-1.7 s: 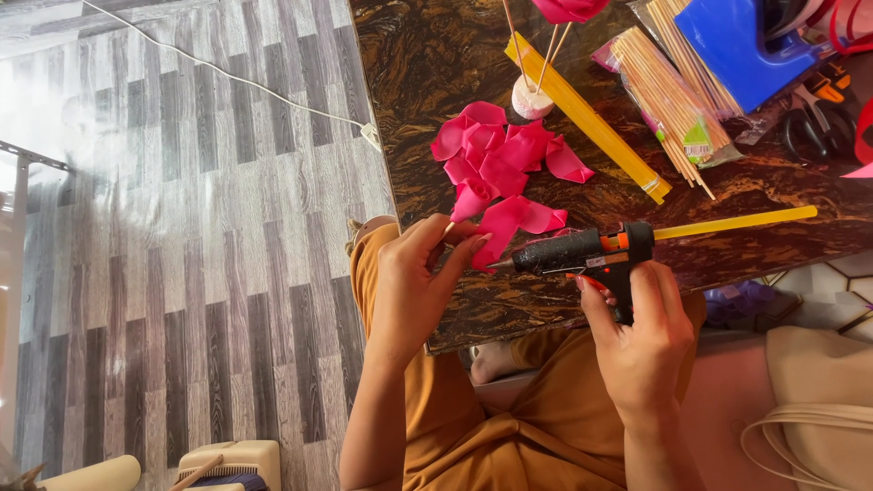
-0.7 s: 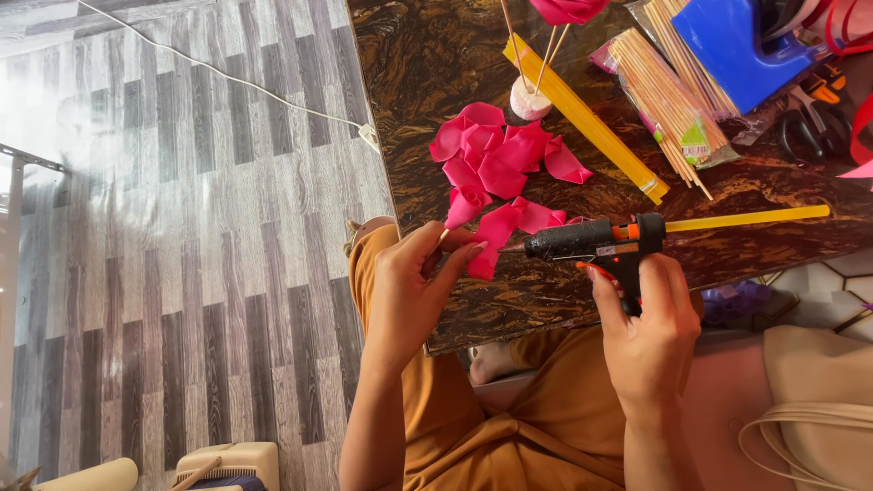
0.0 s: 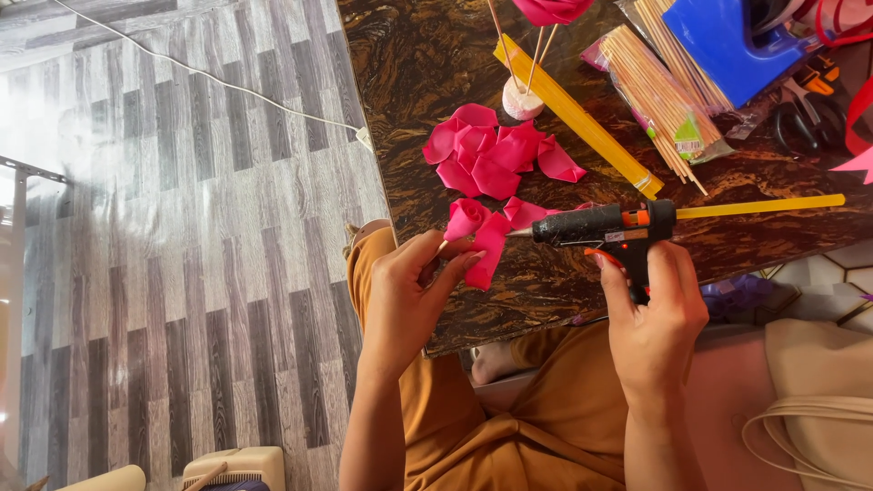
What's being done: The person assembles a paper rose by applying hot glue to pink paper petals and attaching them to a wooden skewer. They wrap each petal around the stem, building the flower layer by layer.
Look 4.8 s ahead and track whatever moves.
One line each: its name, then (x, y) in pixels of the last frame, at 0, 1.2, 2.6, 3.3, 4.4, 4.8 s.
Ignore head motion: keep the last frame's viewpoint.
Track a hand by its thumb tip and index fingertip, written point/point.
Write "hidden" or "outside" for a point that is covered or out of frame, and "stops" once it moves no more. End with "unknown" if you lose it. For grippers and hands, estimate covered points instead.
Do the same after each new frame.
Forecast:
black hot glue gun with yellow glue stick: (614, 226) (607, 217) (563, 273) (533, 269) stops
pink rosebud on wooden skewer: (464, 218) (464, 227) (407, 205) (479, 235) (346, 221) (431, 252)
pink petal: (487, 248) (484, 258) (495, 234) (561, 309) (576, 324) (581, 331)
left hand: (476, 257)/(439, 283) (474, 262)/(466, 263) (479, 248)/(452, 227) (539, 305)/(508, 270) (363, 257)/(384, 256) (430, 292)/(457, 289)
right hand: (606, 256)/(631, 258) (600, 242)/(629, 240) (586, 283)/(598, 272) (553, 302)/(521, 283) (806, 380)/(767, 341) (621, 367)/(614, 334)

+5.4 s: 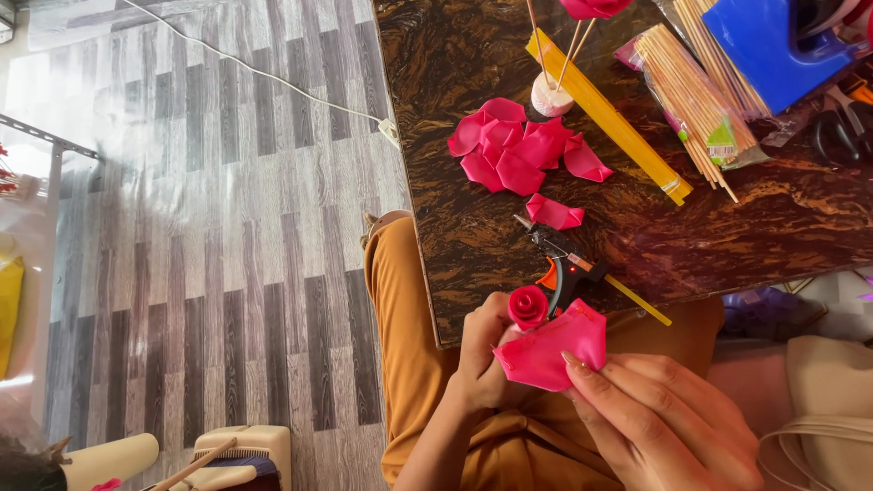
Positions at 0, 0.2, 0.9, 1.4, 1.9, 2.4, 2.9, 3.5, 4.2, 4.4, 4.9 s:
pink rosebud on wooden skewer: (528, 307) (541, 327) (546, 345) (552, 349) (551, 371) (556, 369) (564, 366) (577, 370) stops
pink petal: (552, 351) (550, 361) (542, 373) (547, 375) (540, 389) (554, 394) (559, 387) (561, 384) (562, 374) stops
left hand: (519, 324)/(531, 321) (537, 350)/(544, 331) (530, 345)/(533, 350) (562, 340)/(539, 357) (562, 348)/(539, 367) (544, 357)/(547, 357) (546, 352)/(548, 355) (543, 361)/(552, 351) (541, 339)/(540, 343) (543, 341)/(538, 344) (543, 354)/(534, 349)
right hand: (573, 372)/(575, 364) (575, 386)/(577, 372) (561, 397)/(563, 385) (560, 403)/(563, 391) (556, 411)/(561, 405) (597, 413)/(587, 364) (616, 392)/(587, 352) (630, 370)/(599, 336) (615, 355)/(591, 337) (612, 349)/(588, 339) (607, 346)/(580, 338)

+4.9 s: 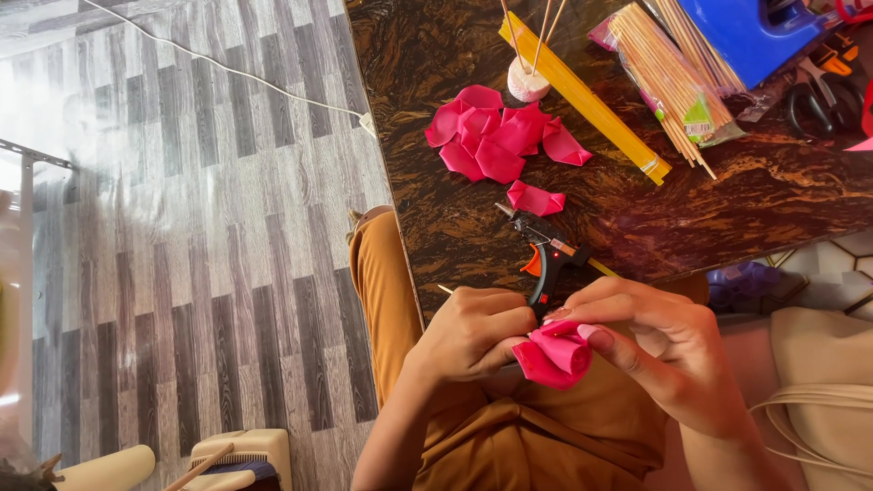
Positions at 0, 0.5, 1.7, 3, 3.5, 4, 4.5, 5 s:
pink rosebud on wooden skewer: (565, 355) (565, 362) (566, 402) (583, 410) (575, 370) (568, 366) (574, 358) (574, 337)
pink petal: (544, 363) (545, 367) (541, 406) (563, 420) (555, 378) (548, 371) (554, 357) (554, 335)
left hand: (525, 344)/(518, 339) (523, 347)/(520, 344) (530, 371)/(526, 378) (551, 396)/(556, 396) (546, 368)/(536, 358) (545, 358)/(536, 344) (544, 347)/(535, 334) (546, 323)/(527, 329)
right hand: (589, 333)/(561, 326) (588, 340)/(564, 336) (569, 416)/(555, 377) (537, 419)/(568, 397) (548, 383)/(569, 334) (539, 376)/(563, 336) (542, 357)/(563, 333) (543, 337)/(553, 322)

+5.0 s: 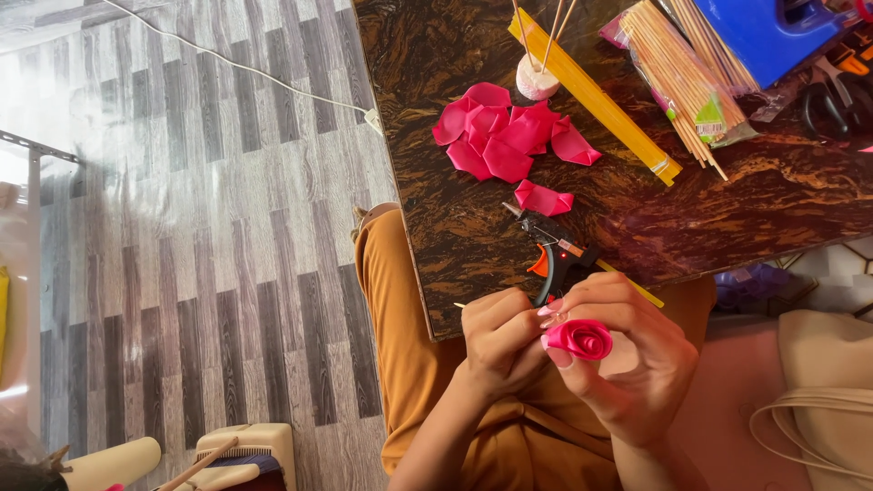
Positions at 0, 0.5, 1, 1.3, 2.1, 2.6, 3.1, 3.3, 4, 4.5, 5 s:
pink rosebud on wooden skewer: (582, 340) (582, 332) (567, 308) (563, 287) (559, 253) (552, 249) (554, 251) (557, 253) (546, 249) (541, 185) (488, 173)
pink petal: (562, 338) (562, 332) (551, 312) (548, 292) (543, 259) (538, 254) (540, 256) (542, 260) (532, 255) (529, 195) (482, 185)
left hand: (553, 326)/(534, 331) (544, 337)/(563, 315) (539, 318)/(549, 292) (537, 296)/(541, 273) (534, 270)/(536, 249) (530, 263)/(531, 244) (531, 267)/(532, 247) (531, 269)/(533, 251) (524, 268)/(530, 253) (538, 215)/(540, 170) (490, 199)/(500, 217)
right hand: (551, 341)/(562, 325) (553, 348)/(563, 321) (560, 332)/(598, 318) (546, 308)/(581, 288) (558, 272)/(599, 264) (552, 265)/(569, 247) (550, 269)/(565, 256) (564, 274)/(569, 262) (547, 264)/(553, 256) (545, 206)/(550, 195) (496, 199)/(502, 181)

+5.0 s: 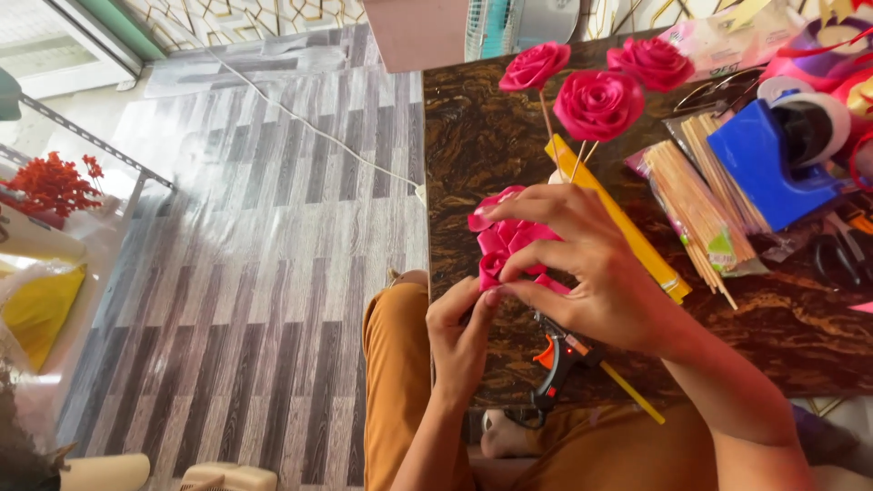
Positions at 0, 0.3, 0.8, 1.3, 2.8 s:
pink rosebud on wooden skewer: (494, 269) (515, 264) (524, 271) (513, 275) (513, 303)
pink petal: (488, 277) (508, 274) (518, 280) (507, 283) (502, 310)
left hand: (495, 289)/(503, 304) (508, 292)/(523, 282) (520, 295)/(533, 303) (508, 300)/(518, 290) (497, 316)/(512, 294)
right hand: (494, 291)/(500, 278) (518, 283)/(524, 273) (524, 286)/(530, 276) (518, 298)/(516, 278) (529, 316)/(517, 299)

